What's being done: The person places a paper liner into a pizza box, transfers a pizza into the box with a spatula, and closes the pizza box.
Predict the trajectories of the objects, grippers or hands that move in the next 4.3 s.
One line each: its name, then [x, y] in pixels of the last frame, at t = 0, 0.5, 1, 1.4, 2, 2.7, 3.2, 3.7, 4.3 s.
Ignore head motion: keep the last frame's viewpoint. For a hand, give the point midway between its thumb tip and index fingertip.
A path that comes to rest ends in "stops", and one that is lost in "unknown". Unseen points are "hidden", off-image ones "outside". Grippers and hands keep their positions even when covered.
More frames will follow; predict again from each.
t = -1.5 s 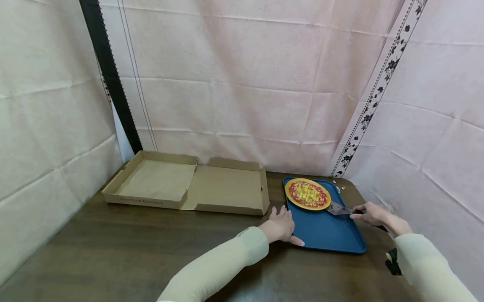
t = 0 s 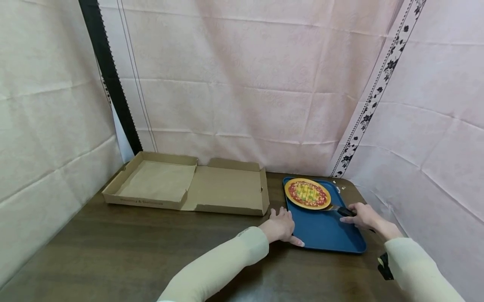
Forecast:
small round pizza: [308, 194] [308, 193] [308, 193] [308, 193] [309, 194] [309, 190] [310, 185] [312, 179] [312, 177]
metal spatula with black handle: [340, 211] [339, 211] [338, 211] [337, 211] [336, 212] [337, 210] [339, 205] [339, 198] [340, 197]
right hand: [342, 216] [340, 215] [339, 216] [338, 215] [338, 222] [338, 219] [340, 214] [340, 207] [342, 206]

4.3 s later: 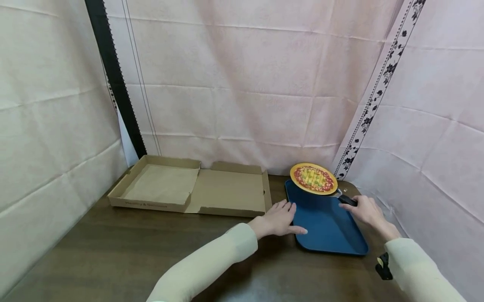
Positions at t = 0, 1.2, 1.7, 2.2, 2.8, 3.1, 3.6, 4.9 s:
small round pizza: [314, 179] [316, 178] [317, 176] [318, 178] [318, 178] [319, 179] [319, 179] [292, 171]
metal spatula with black handle: [342, 198] [344, 197] [345, 196] [347, 198] [347, 198] [348, 199] [348, 199] [322, 189]
left hand: [299, 217] [214, 171] [179, 169] [157, 178] [151, 185] [144, 185] [139, 189] [142, 190]
right hand: [343, 207] [346, 206] [347, 205] [349, 207] [349, 208] [349, 208] [350, 208] [325, 197]

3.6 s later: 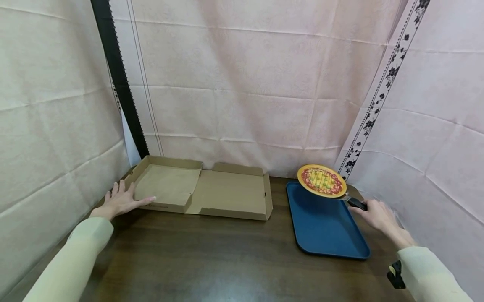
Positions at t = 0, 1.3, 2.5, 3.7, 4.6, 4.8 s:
small round pizza: [322, 181] [295, 173] [271, 169] [242, 165] [217, 166] [211, 167]
metal spatula with black handle: [352, 201] [325, 191] [300, 183] [271, 178] [244, 178] [237, 179]
left hand: [140, 191] [144, 192] [151, 192] [156, 193] [157, 193] unknown
right hand: [353, 211] [329, 200] [304, 192] [275, 186] [247, 185] [240, 186]

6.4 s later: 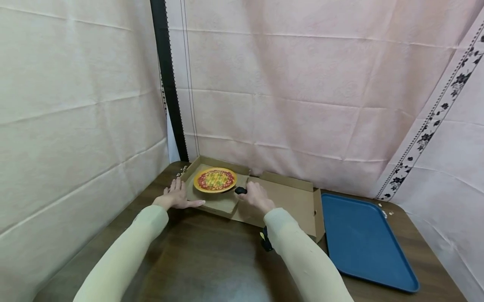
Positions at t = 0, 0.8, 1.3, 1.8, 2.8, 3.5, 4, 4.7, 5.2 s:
metal spatula with black handle: [237, 190] [237, 187] [240, 183] [248, 184] [247, 186] [248, 188] [247, 189] [249, 185] [251, 185]
right hand: [241, 196] [239, 191] [244, 187] [252, 186] [250, 188] [252, 193] [251, 194] [252, 185] [254, 185]

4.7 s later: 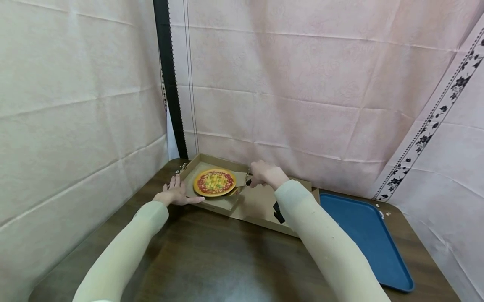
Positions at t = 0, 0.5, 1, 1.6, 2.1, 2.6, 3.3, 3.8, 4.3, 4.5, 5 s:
metal spatula with black handle: [248, 183] [250, 184] [250, 187] [247, 187] [255, 184] [276, 175] [306, 181] [335, 192] [359, 206] [367, 212] [381, 225]
right hand: [252, 184] [253, 183] [252, 186] [249, 188] [258, 188] [280, 182] [308, 189] [336, 198] [360, 210] [367, 216] [382, 232]

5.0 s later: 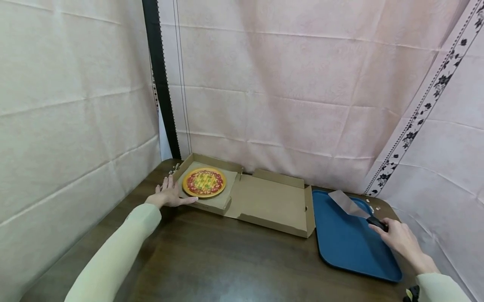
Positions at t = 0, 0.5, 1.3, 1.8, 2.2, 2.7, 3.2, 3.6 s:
metal spatula with black handle: [371, 219] [375, 227] [376, 232] stops
right hand: [372, 226] [377, 235] [380, 238] [376, 235] [331, 216] [309, 216] [311, 199] [311, 181]

